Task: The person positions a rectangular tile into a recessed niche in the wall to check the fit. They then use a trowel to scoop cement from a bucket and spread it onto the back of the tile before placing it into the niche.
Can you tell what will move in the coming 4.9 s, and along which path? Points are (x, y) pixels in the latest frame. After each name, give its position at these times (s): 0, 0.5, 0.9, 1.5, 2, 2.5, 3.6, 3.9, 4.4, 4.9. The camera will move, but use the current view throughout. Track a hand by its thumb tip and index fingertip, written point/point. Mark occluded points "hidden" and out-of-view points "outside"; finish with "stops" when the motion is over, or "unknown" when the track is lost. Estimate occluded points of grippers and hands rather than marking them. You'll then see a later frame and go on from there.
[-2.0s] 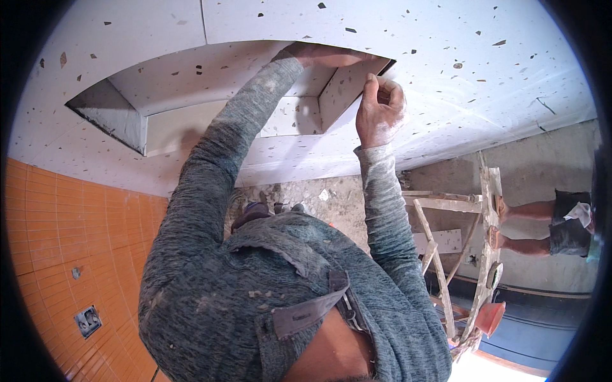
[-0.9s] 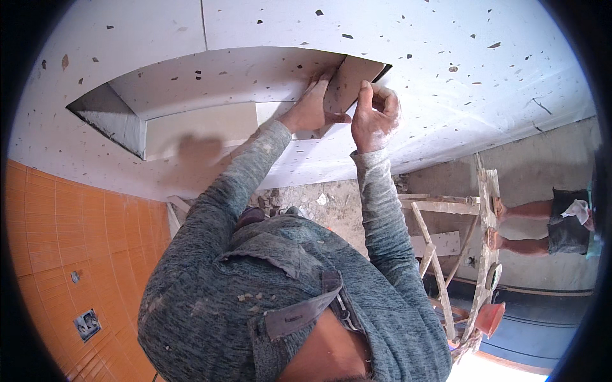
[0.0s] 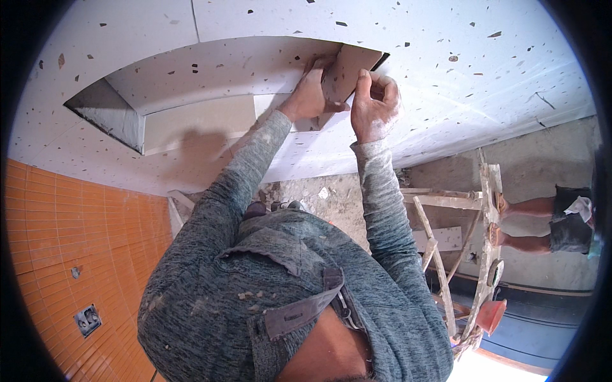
left hand: (350, 110)/(331, 58) (345, 108)/(329, 58) (346, 105)/(334, 59) (348, 113)/(329, 59) (352, 77)/(338, 42) (367, 63)/(359, 55) (370, 62)/(364, 53) (372, 65)/(366, 55) (376, 68)/(368, 56) (379, 69)/(371, 56)

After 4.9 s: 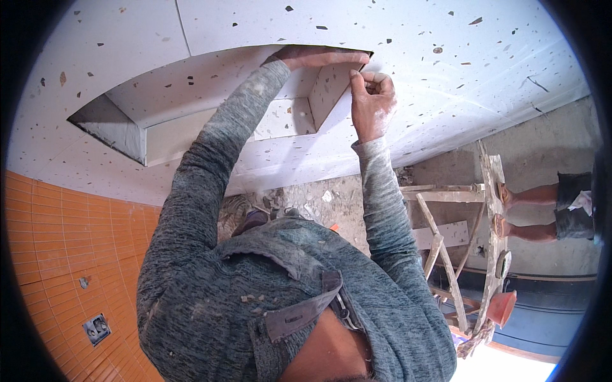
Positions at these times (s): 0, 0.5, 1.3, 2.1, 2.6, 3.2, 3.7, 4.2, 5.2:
white speckled rectangular tile: (332, 88) (332, 87) hidden hidden hidden hidden hidden hidden (305, 76)
right hand: (353, 73)/(361, 78) (353, 77)/(360, 79) (352, 88)/(358, 88) (365, 115)/(371, 115) (364, 124)/(369, 124) (362, 136)/(369, 135) (360, 141)/(366, 140) (356, 142)/(360, 142) (300, 97)/(311, 95)

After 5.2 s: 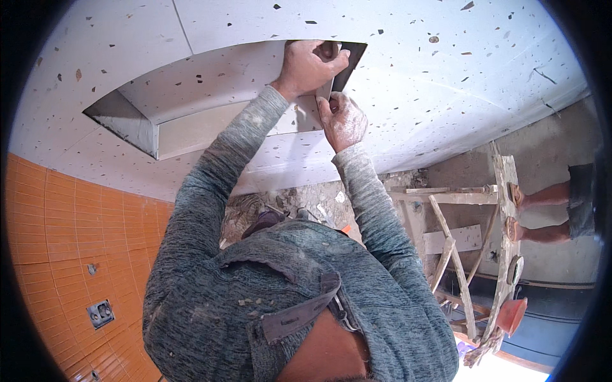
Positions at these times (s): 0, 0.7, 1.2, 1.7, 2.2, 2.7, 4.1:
white speckled rectangular tile: (327, 81) (316, 64) (309, 60) (278, 71) (354, 133) (458, 268) (463, 333)
left hand: (348, 55)/(339, 48) (338, 83)/(318, 46) (328, 72)/(309, 41) (304, 93)/(272, 52) (346, 169)/(328, 101) (412, 247)/(410, 246) (466, 303)/(462, 305)
right hand: (321, 101)/(332, 100) (315, 95)/(320, 92) (308, 91)/(314, 90) (292, 107)/(299, 101) (351, 169)/(359, 160) (466, 282)/(462, 274) (456, 345)/(458, 339)

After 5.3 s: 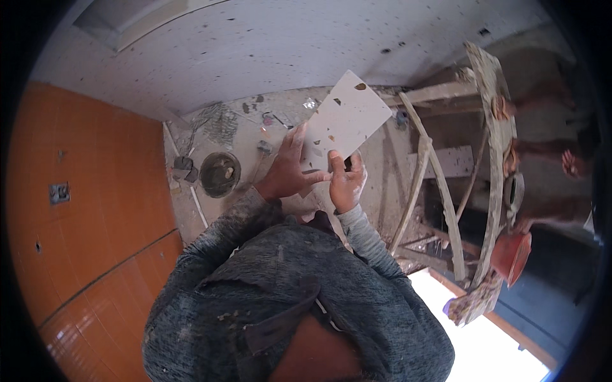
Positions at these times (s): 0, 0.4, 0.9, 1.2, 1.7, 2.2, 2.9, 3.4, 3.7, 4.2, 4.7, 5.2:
white speckled rectangular tile: (340, 124) (313, 110) (280, 193) (264, 184) (255, 198) (250, 196) (248, 195) (240, 190) (243, 188) (243, 185) (240, 189) (249, 186)
wooden-handled trowel: (229, 173) (229, 173) (229, 173) (276, 180) (273, 190) (262, 186) (258, 182) (260, 186) (260, 188) (257, 184) (254, 182) (248, 177)
left hand: (324, 174)/(301, 122) (335, 155)/(287, 121) (291, 195)/(273, 187) (267, 184)/(257, 180) (254, 198)/(254, 195) (249, 196)/(249, 192) (245, 196)/(247, 191) (239, 188)/(241, 187) (244, 187)/(241, 183) (244, 184)/(240, 181) (234, 193)/(236, 181) (242, 192)/(240, 176)
right hand: (334, 152)/(337, 146) (324, 143)/(326, 139) (312, 159)/(310, 154) (276, 170)/(276, 164) (267, 174)/(267, 166) (260, 170)/(259, 168) (261, 165)/(259, 163) (272, 167)/(271, 165) (267, 171)/(272, 169) (269, 168)/(270, 169) (277, 160)/(274, 158) (266, 162)/(258, 153)

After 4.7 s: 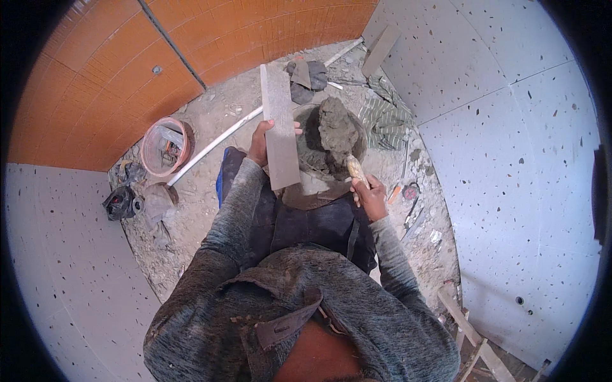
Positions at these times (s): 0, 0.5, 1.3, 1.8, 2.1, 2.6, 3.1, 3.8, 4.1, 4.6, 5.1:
white speckled rectangular tile: (280, 129) (296, 142) (309, 155) (313, 159) (306, 165) (275, 131) (292, 131) (292, 142) stops
wooden-handled trowel: (345, 149) (344, 124) (352, 142) (352, 135) (331, 145) (370, 160) (349, 139) (328, 146) (337, 136) (335, 147) (325, 148)
left hand: (270, 120)/(292, 118) (281, 130)/(310, 120) (297, 140)/(317, 135) (303, 141)/(323, 138) (294, 139)/(313, 136) (259, 121)/(266, 122) (282, 123)/(290, 125) (280, 134)/(283, 134) stops
right hand: (353, 181)/(352, 174) (349, 162)/(363, 143) (353, 179)/(364, 162) (342, 173)/(356, 151) (338, 180)/(346, 159) (375, 194)/(380, 179) (361, 144)/(370, 141) (342, 163)/(333, 154) (345, 148)/(347, 146) (340, 161)/(339, 162) (331, 160)/(333, 165)

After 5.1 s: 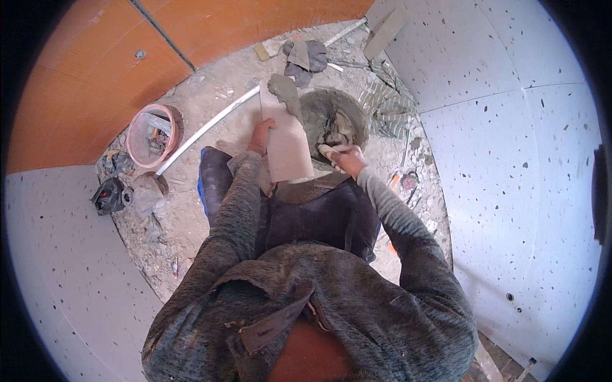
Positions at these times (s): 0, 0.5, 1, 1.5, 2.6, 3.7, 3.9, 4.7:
white speckled rectangular tile: (285, 132) (286, 129) (310, 122) (316, 132) (319, 148) (305, 134) (305, 134) (303, 130)
wooden-handled trowel: (322, 145) (353, 142) (344, 149) (346, 152) (372, 147) (368, 187) (396, 168) (367, 183)
left hand: (273, 123)/(276, 125) (274, 119)/(278, 122) (291, 102)/(303, 103) (299, 106)/(313, 104) (306, 117)/(320, 113) (290, 101)/(304, 100) (288, 102)/(309, 99) (285, 100)/(300, 98)
right hand: (327, 154)/(330, 159) (362, 171)/(367, 157) (356, 189)/(371, 169) (344, 186)/(358, 172) (350, 192)/(360, 173) (371, 214)/(378, 203) (392, 209)/(402, 193) (403, 229)/(403, 203)

